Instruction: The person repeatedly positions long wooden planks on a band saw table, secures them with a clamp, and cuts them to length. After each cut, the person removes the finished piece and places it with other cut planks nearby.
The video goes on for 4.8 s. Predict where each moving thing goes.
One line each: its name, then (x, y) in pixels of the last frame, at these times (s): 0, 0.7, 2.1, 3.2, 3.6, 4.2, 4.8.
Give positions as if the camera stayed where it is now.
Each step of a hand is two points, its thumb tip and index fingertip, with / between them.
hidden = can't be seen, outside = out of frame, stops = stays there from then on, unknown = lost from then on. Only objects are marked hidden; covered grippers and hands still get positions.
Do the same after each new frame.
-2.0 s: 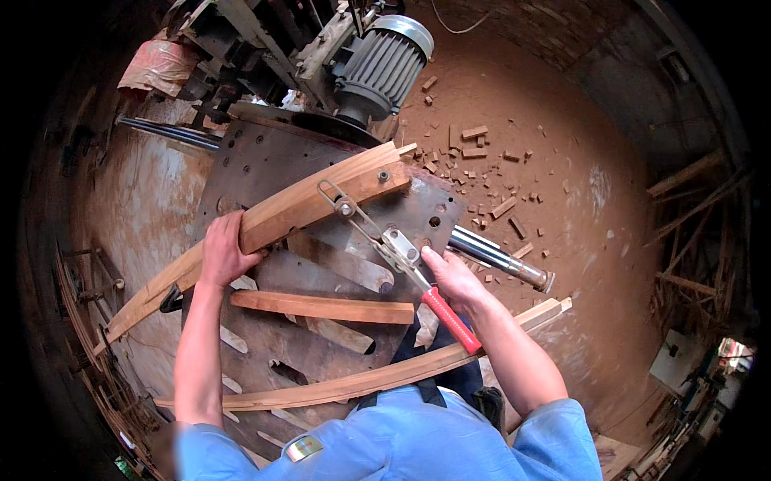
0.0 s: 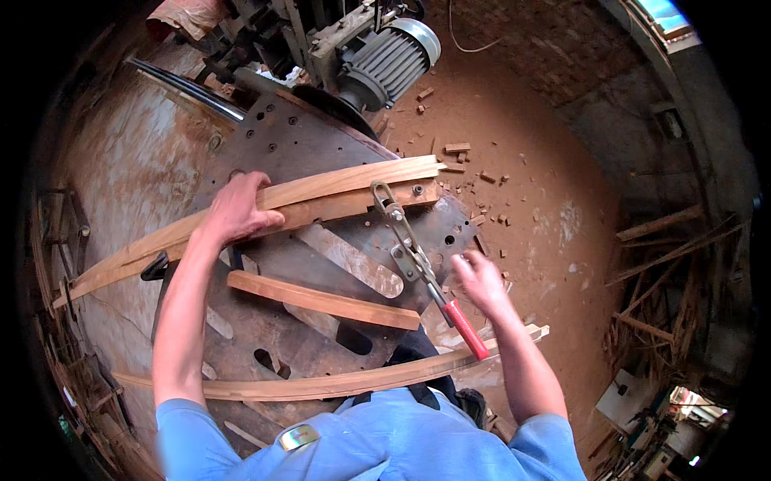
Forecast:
long curved wooden plank: (247, 200) (223, 216) (337, 416) (349, 402) stops
long curved wooden plank with slots: (331, 386) (331, 386) (337, 349) (260, 173) (267, 153) (250, 187) (219, 198)
left hand: (274, 216)/(262, 185) (419, 280)/(400, 243) (369, 421)/(360, 403) (253, 212)/(259, 180) (255, 182)/(261, 155) (254, 189)/(252, 193) (292, 226)/(271, 188)
right hand: (455, 253)/(460, 258) (592, 277)/(614, 246) (535, 335)/(537, 318) (635, 182)/(630, 171) (599, 123)/(594, 118) (541, 151)/(535, 151) (499, 149)/(493, 153)

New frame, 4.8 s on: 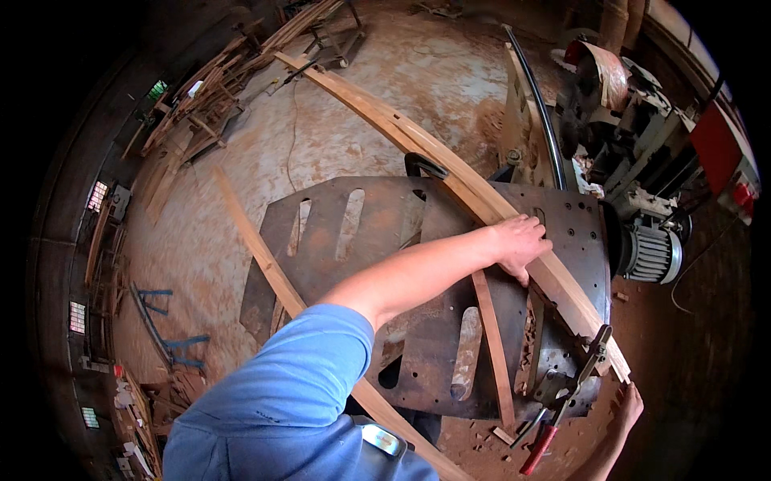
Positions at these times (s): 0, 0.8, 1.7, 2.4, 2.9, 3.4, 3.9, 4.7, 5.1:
long curved wooden plank with slots: (488, 195) (484, 193) (545, 266) (545, 263) (543, 259) (537, 254) (536, 249) (604, 300) (632, 251)
slotted metal sliding table with jig and clamp: (434, 301) (434, 301) (434, 301) (485, 324) (490, 316) (491, 316) (491, 319) (451, 305) (451, 305)
left hand: (522, 280)/(540, 246) (500, 254)/(521, 222) (536, 305)/(566, 280) (534, 296)/(564, 274) (534, 288)/(566, 270) (537, 295)/(566, 273) (546, 298)/(560, 269) (564, 306)/(613, 252) (565, 208)/(597, 188)
right hand: (632, 383)/(625, 382) (622, 364)/(614, 364) (597, 406)/(593, 401) (536, 396)/(516, 394) (536, 390)/(520, 385) (536, 393)/(521, 387) (535, 406)/(524, 404) (667, 464)/(684, 392) unknown

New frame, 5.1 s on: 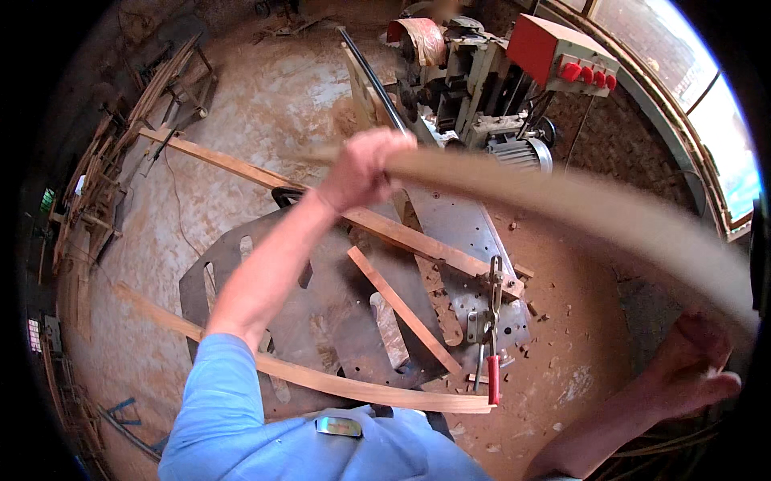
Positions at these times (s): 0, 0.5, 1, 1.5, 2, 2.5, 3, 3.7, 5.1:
long curved wooden plank with slots: (470, 174) (454, 158) (428, 132) (416, 194) (437, 201) (384, 205) (337, 194) (339, 198) (385, 217)

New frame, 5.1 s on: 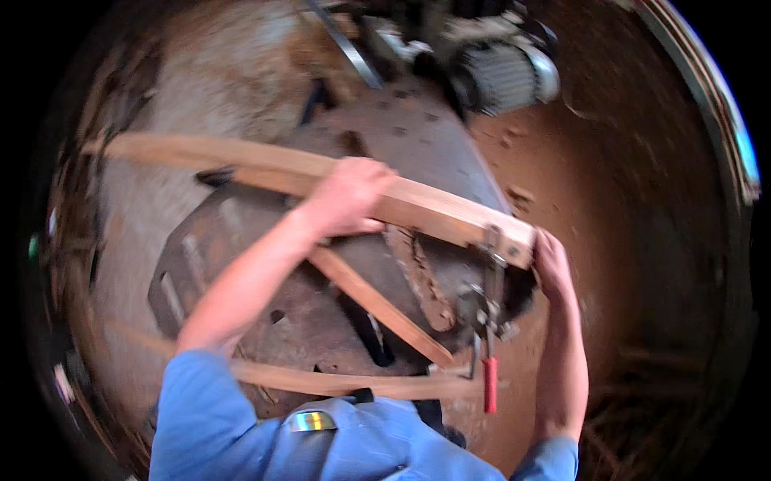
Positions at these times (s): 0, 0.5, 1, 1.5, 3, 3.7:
long curved wooden plank with slots: (331, 170) (358, 174) (347, 171) (356, 168) (343, 167) (259, 197)
slotted metal sliding table with jig and clamp: (337, 253) (337, 253) (338, 245) (339, 226) (332, 242) (332, 242)
left hand: (378, 222)/(393, 176) (365, 215)/(384, 172) (361, 209)/(382, 169) (360, 203)/(379, 166) (393, 187)/(378, 164) (474, 381)/(457, 350)
right hand: (537, 228)/(525, 238) (555, 290)/(543, 290) (489, 309)/(478, 307) (478, 297)/(464, 293) (574, 291)/(608, 270) (549, 388)/(573, 384)

